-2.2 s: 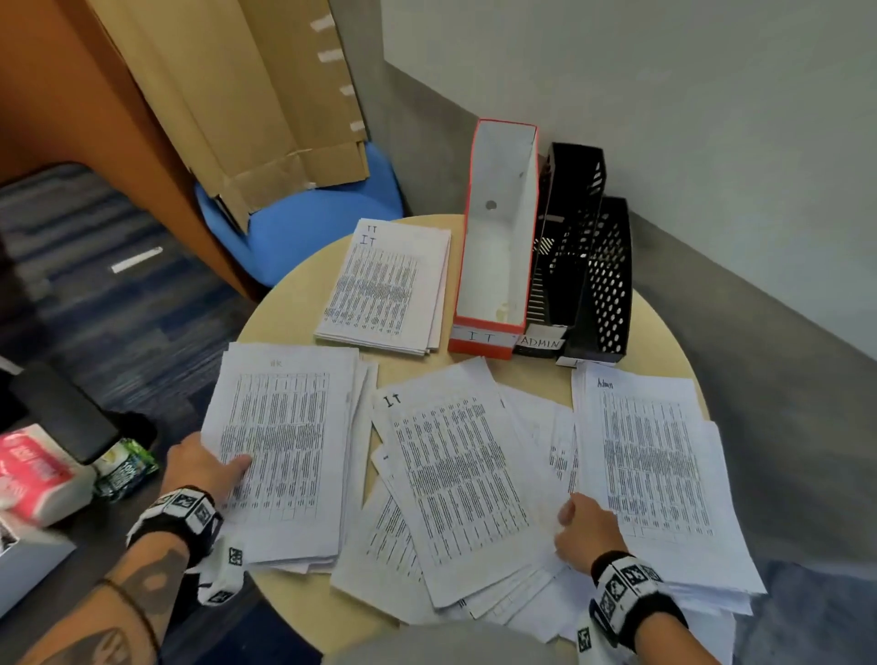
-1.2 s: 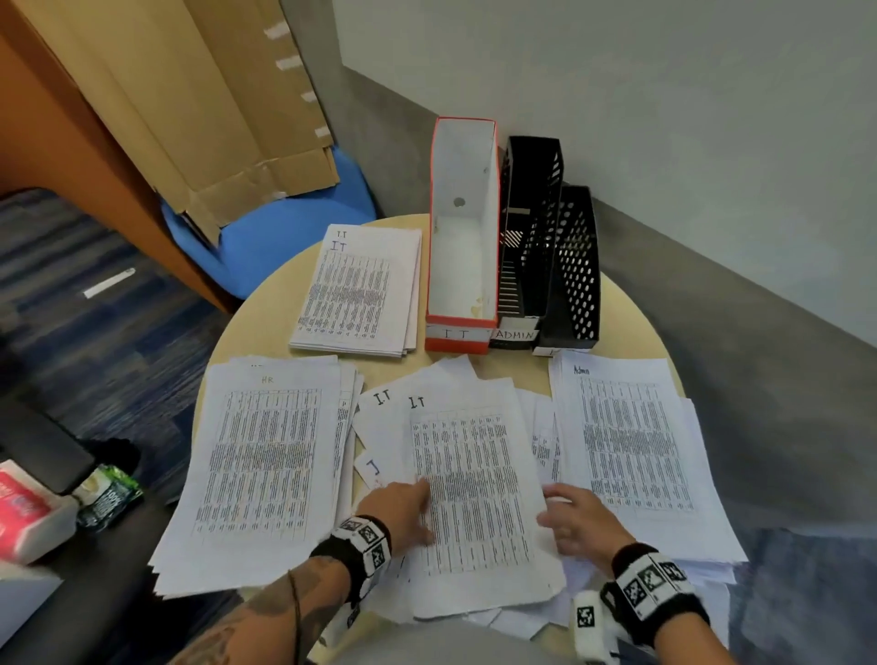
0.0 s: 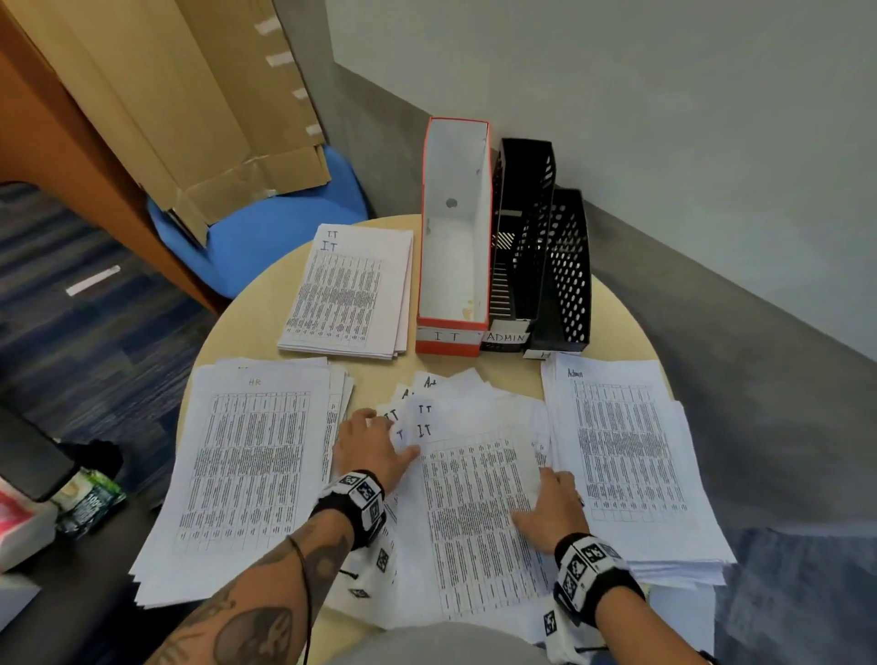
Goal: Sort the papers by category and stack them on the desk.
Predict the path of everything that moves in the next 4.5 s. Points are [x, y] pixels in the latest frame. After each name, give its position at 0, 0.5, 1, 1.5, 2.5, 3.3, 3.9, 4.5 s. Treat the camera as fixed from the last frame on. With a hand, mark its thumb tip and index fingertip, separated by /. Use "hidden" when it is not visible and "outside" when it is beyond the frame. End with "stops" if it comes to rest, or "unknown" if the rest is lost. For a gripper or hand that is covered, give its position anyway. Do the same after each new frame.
bunch of printed sheets marked IT: [480, 518] [482, 521] [495, 507] [468, 513] [485, 523] [498, 538] [504, 529] [513, 519]
left hand: [418, 445]/[388, 423] [433, 479]/[409, 489] [419, 450]/[411, 454] [411, 475]/[402, 464] [419, 481]/[410, 468] [469, 489]/[464, 504] [390, 436]/[373, 416] [405, 419]/[400, 426]
right hand: [513, 510]/[539, 471] [521, 496]/[524, 483] [548, 486]/[547, 483] [578, 488]/[570, 475] [558, 493]/[557, 465] [548, 501]/[546, 464] [564, 497]/[561, 466] [550, 456]/[552, 425]

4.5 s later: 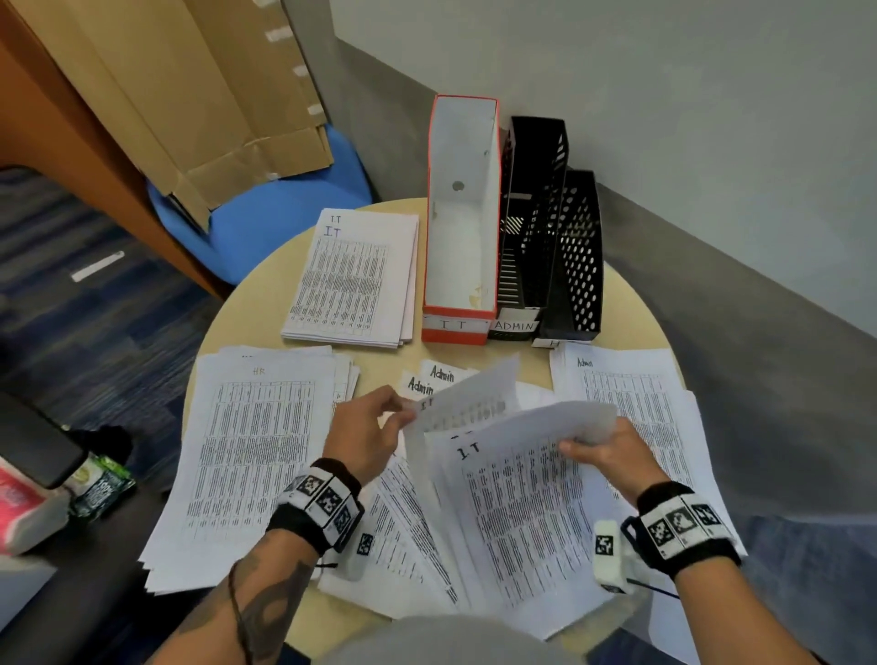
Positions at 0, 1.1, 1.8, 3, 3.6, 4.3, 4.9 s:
bunch of printed sheets marked IT: [521, 510] [529, 534] [503, 522] [524, 530] [519, 533] [503, 511] [520, 506]
left hand: [411, 410]/[406, 417] [375, 441]/[368, 452] [433, 457]/[432, 464] [404, 464]/[381, 432] [399, 447]/[384, 470] [423, 431]/[424, 430] [403, 427]/[404, 415]
right hand: [559, 448]/[561, 416] [568, 470]/[566, 441] [544, 461]/[545, 399] [571, 482]/[567, 441] [562, 476]/[564, 457] [544, 441]/[554, 425] [582, 448]/[583, 431]

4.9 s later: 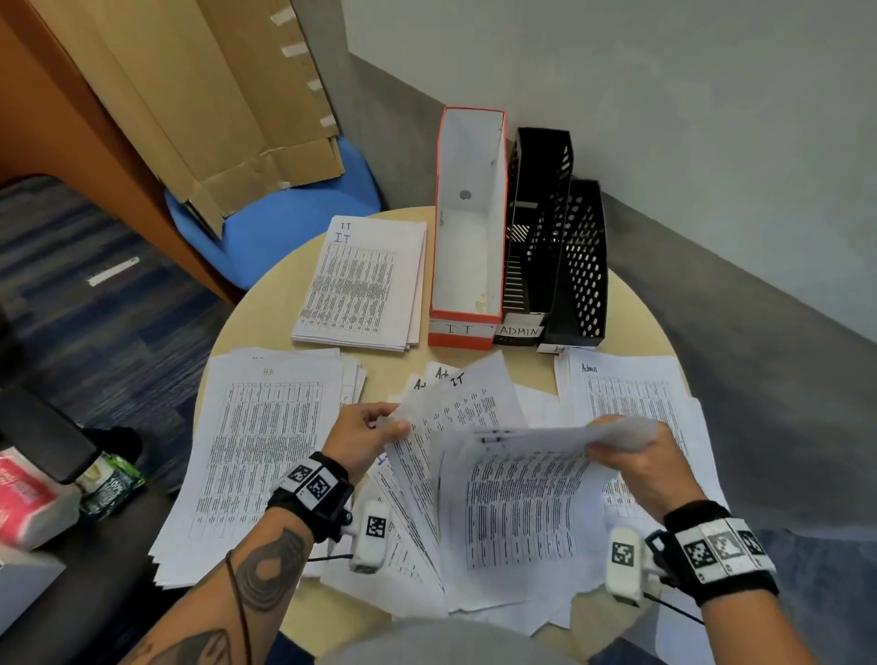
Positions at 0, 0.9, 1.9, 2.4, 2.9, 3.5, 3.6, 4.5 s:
bunch of printed sheets marked IT: [523, 507] [527, 516] [534, 529] [519, 539] [516, 536] [509, 533] [513, 531] [508, 517]
left hand: [408, 428]/[410, 416] [389, 412]/[385, 394] [380, 436]/[367, 444] [440, 497]/[447, 490] [383, 461]/[370, 446] [407, 465]/[419, 467] [419, 479]/[432, 483] [402, 424]/[391, 410]
right hand: [585, 449]/[586, 434] [575, 455]/[588, 413] [588, 470]/[581, 438] [561, 473]/[574, 471] [558, 479]/[569, 445] [558, 472]/[563, 464] [558, 468]/[560, 457] [583, 461]/[587, 448]

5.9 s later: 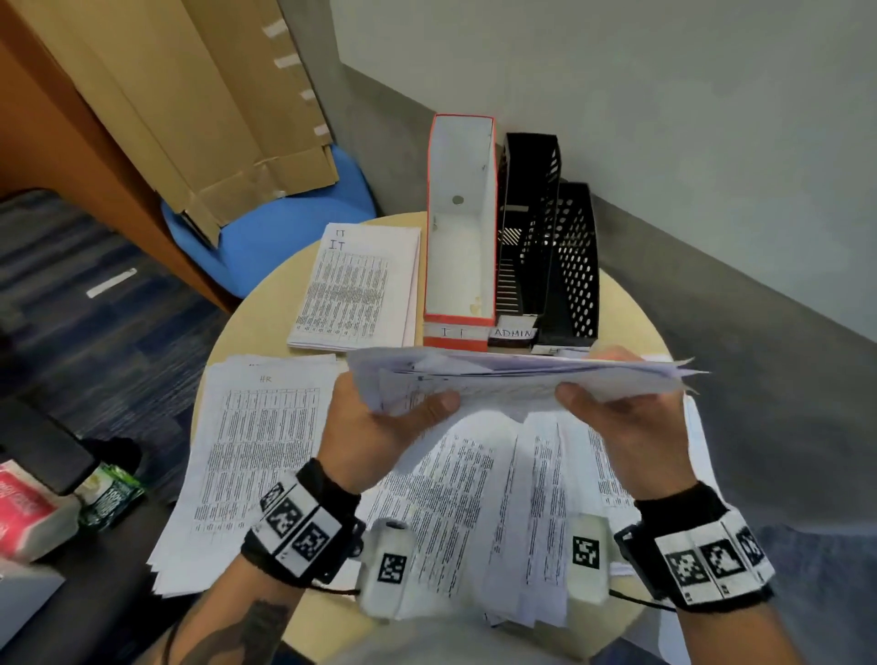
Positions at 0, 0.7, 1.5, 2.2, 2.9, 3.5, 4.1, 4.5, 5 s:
bunch of printed sheets marked IT: [507, 387] [479, 422] [489, 399] [479, 390] [365, 336] [337, 265] [355, 277] stops
bunch of printed sheets marked Admin: [438, 505] [438, 505] [438, 505] [438, 505] [438, 505] [438, 505] [438, 505] [452, 550] [523, 554]
left hand: [453, 394]/[446, 360] [446, 447]/[434, 420] [441, 416]/[429, 383] [447, 432]/[440, 423] [355, 421]/[345, 408] [339, 306]/[332, 323] [409, 467]/[393, 438] [412, 487]/[407, 498] [440, 475]/[401, 441]
right hand: [566, 392]/[575, 367] [510, 446]/[517, 428] [530, 416]/[535, 395] [494, 436]/[504, 426] [423, 383]/[423, 372] [500, 524]/[495, 507] [499, 540]/[497, 522] [507, 492]/[531, 453] [572, 509]/[575, 491]

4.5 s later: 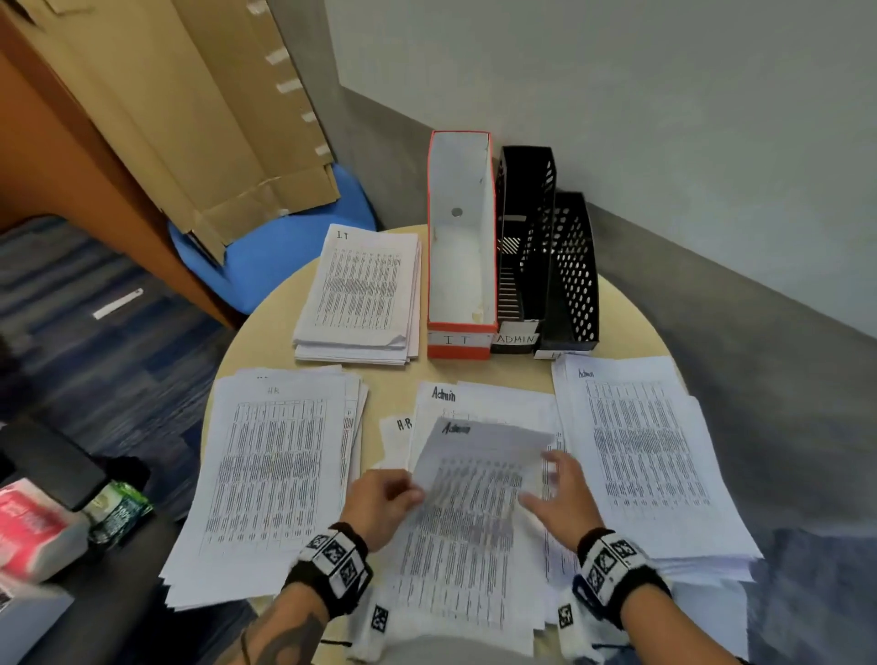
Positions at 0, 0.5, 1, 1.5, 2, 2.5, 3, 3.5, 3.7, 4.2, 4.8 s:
bunch of printed sheets marked Admin: [466, 529] [529, 539] [528, 542] [508, 526] [525, 523] [541, 535] [551, 538] [561, 543] [539, 548] [531, 541] [533, 434]
left hand: [421, 492]/[416, 504] [448, 481]/[408, 448] [418, 475]/[416, 483] [389, 479]/[394, 492] [459, 500]/[442, 485] [427, 485]/[396, 466] [392, 484]/[393, 501] [422, 502]/[405, 481] [468, 535]/[467, 514] [449, 488]/[448, 499] [472, 444]/[465, 445]
right hand: [516, 495]/[538, 456] [581, 511]/[583, 492] [587, 527]/[590, 509] [579, 508]/[575, 488] [575, 500]/[586, 481] [599, 520]/[593, 497] [615, 524]/[601, 502] [615, 533]/[619, 520] [597, 533]/[586, 507] [573, 521]/[579, 507] [577, 452]/[598, 420]

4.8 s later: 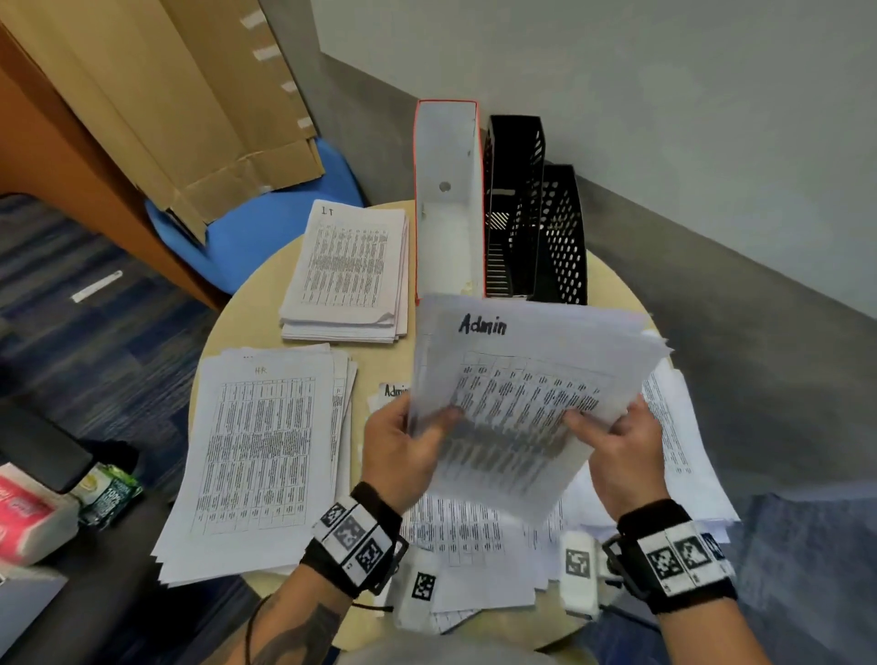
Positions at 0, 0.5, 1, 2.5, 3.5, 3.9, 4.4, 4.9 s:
bunch of printed sheets marked Admin: [521, 404] [488, 407] [579, 399] [631, 429] stops
bunch of printed sheets marked Admin: [455, 499] [455, 499] [455, 499] [470, 498] [527, 517] [484, 517] [513, 513] [503, 501]
left hand: [461, 415]/[453, 417] [441, 429]/[436, 409] [433, 450]/[393, 420] [414, 450]/[412, 462] [417, 433]/[414, 433] [438, 424]/[427, 415] [406, 411]/[383, 390] [446, 411]/[457, 408]
right hand: [564, 422]/[584, 391] [498, 436]/[519, 407] [613, 414]/[624, 403] [513, 474]/[537, 433] [594, 475]/[587, 467] [540, 469]/[541, 462] [558, 482]/[561, 481] [557, 485]/[560, 469]

